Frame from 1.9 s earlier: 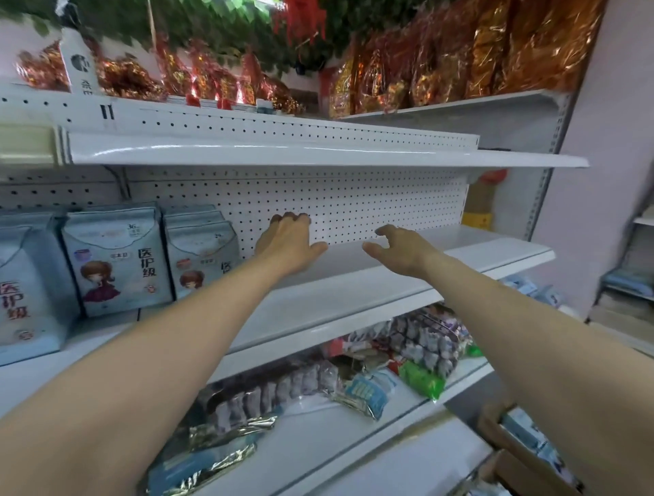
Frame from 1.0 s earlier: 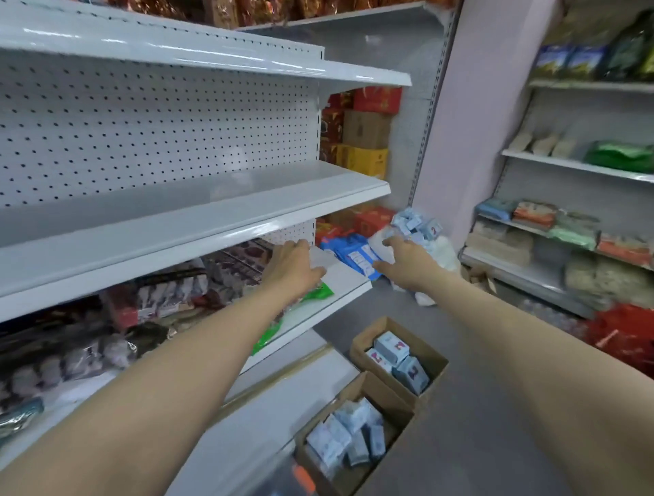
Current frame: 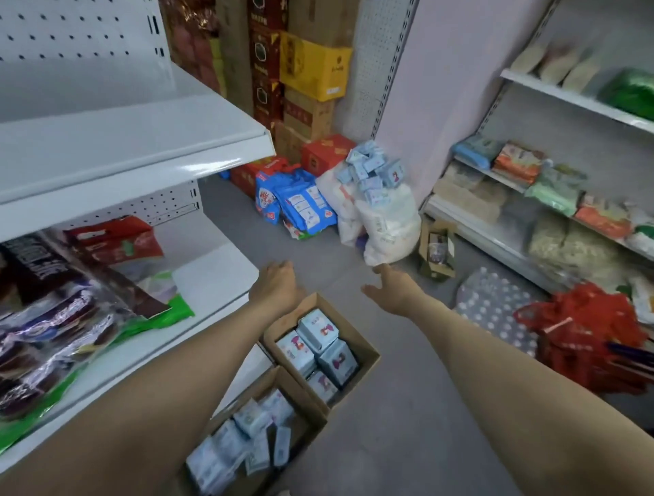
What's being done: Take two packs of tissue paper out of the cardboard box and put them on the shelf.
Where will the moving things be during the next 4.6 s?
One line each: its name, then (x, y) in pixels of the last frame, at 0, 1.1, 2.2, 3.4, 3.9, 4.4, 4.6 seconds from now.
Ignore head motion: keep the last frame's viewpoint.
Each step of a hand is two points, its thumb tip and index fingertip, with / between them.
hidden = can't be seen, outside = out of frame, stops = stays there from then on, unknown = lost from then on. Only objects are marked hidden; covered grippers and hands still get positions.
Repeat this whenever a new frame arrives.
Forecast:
light blue tissue pack with cartoon girl: (296, 352) (296, 352) (294, 346) (318, 315) (315, 297) (134, 394) outside
light blue tissue pack with cartoon girl: (318, 329) (318, 329) (313, 330) (343, 295) (328, 262) (212, 255) (34, 284)
left hand: (305, 286)/(291, 273) (320, 335)/(319, 343) (300, 346)/(297, 364) (321, 309)/(319, 327) (322, 298)/(315, 308) (147, 422)/(132, 419) outside
right hand: (363, 286)/(377, 268) (338, 313)/(341, 318) (319, 332)/(323, 335) (352, 293)/(348, 296) (365, 263)/(347, 267) (281, 275)/(261, 265) (105, 340)/(90, 321)

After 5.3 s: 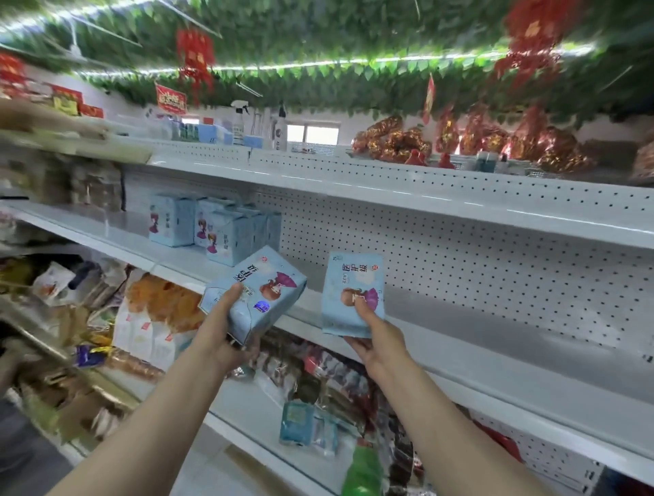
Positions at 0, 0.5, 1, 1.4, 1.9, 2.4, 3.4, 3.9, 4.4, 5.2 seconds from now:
light blue tissue pack with cartoon girl: (255, 292) (226, 252) (187, 235) (182, 238) (199, 233) (230, 224) (262, 230) (266, 231) (260, 225) (260, 225)
light blue tissue pack with cartoon girl: (354, 295) (338, 291) (352, 307) (348, 319) (348, 319) (348, 319) (348, 319) (348, 319) (348, 319) (334, 285)
left hand: (249, 283)/(257, 298) (229, 242)/(232, 253) (232, 230)/(238, 242) (236, 229)/(248, 241) (237, 226)/(252, 225) (259, 227)/(275, 214) (279, 233)/(290, 217) (281, 232)/(290, 217) (286, 225)/(287, 208) (301, 233)/(301, 258)
right hand: (353, 303)/(354, 307) (316, 278)/(322, 291) (316, 264)/(342, 276) (231, 248)/(251, 249) (246, 237)/(270, 230) (268, 230)/(281, 218) (291, 234)/(301, 218) (292, 233)/(302, 219) (297, 233)/(312, 220) (310, 237)/(327, 252)

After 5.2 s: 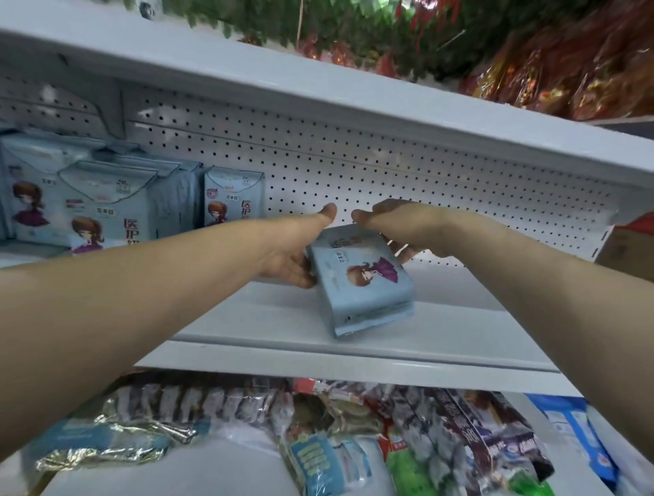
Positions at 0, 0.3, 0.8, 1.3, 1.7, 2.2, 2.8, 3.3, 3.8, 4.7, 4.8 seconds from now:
light blue tissue pack with cartoon girl: (360, 278) (309, 255) (308, 257) (282, 242) (268, 256) (281, 232) (232, 221) (238, 228) (239, 227) stops
left hand: (339, 208)/(329, 249) (286, 169)/(293, 208) (275, 182)/(275, 221) (248, 210)/(251, 237) (253, 243)/(231, 210) (248, 221)/(235, 227) (226, 206)/(242, 161) (211, 218)/(234, 181) (211, 214)/(227, 174) (211, 212)/(227, 172) (220, 207)/(234, 160)
right hand: (349, 213)/(364, 233) (318, 191)/(334, 198) (331, 184)/(322, 213) (296, 229)/(322, 200) (267, 254)/(290, 249) (278, 246)/(288, 247) (221, 197)/(238, 179) (235, 218)/(240, 186) (242, 215)/(248, 187) (242, 212)/(257, 174) (250, 210)/(270, 171)

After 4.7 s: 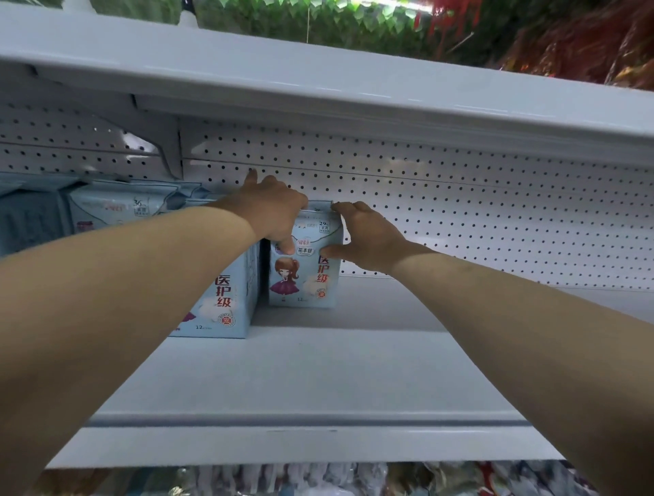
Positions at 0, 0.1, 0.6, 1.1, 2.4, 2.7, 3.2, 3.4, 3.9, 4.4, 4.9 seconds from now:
left hand: (294, 252)/(302, 205) (307, 247)/(312, 193) (547, 289)/(469, 273) outside outside outside outside outside outside outside outside
right hand: (326, 249)/(334, 204) (337, 247)/(351, 201) (653, 307)/(642, 292) outside outside outside outside outside outside outside outside

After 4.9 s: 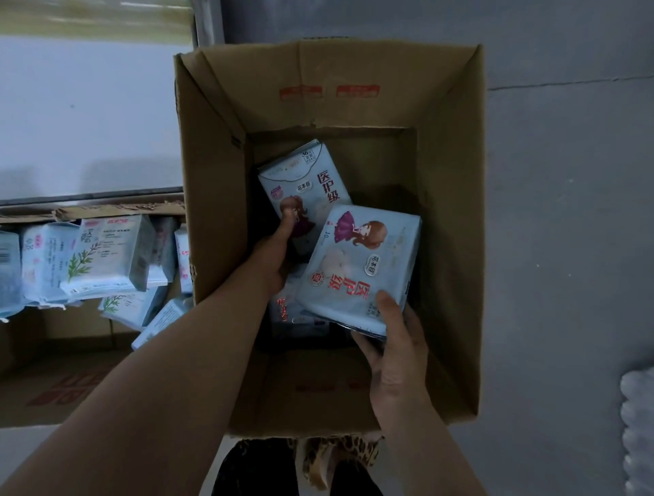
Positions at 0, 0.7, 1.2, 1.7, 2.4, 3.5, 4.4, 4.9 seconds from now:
light blue tissue pack with cartoon girl: (305, 194) (319, 185) (311, 188) (321, 219) hidden hidden hidden hidden
light blue tissue pack with cartoon girl: (360, 268) (369, 278) (365, 278) (458, 404) hidden hidden hidden hidden
left hand: (299, 203)/(308, 222) (319, 200)/(327, 210) (320, 196)/(319, 209) (333, 212)/(302, 245) unknown
right hand: (376, 297)/(386, 286) (396, 299)/(394, 296) (388, 302)/(387, 295) (533, 486)/(482, 445) unknown

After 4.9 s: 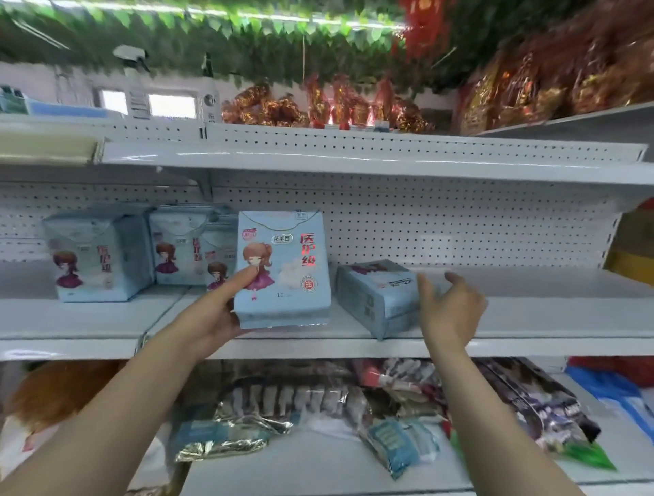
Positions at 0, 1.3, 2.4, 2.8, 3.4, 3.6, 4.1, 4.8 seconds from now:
light blue tissue pack with cartoon girl: (282, 269) (127, 267) (157, 253) (162, 256) (166, 261) stops
left hand: (256, 269)/(270, 271) (113, 239)/(111, 199) (152, 241)/(155, 207) (156, 244)/(159, 210) (170, 228)/(164, 195) (207, 219)/(195, 199) (363, 259)/(339, 247) (374, 284)/(361, 278)
right hand: (422, 273)/(447, 274) (151, 245)/(180, 219) (170, 237)/(193, 217) (178, 239)/(200, 216) (178, 224)/(207, 198) (219, 218)/(247, 199) (385, 244)/(403, 236) (408, 279)/(407, 292)

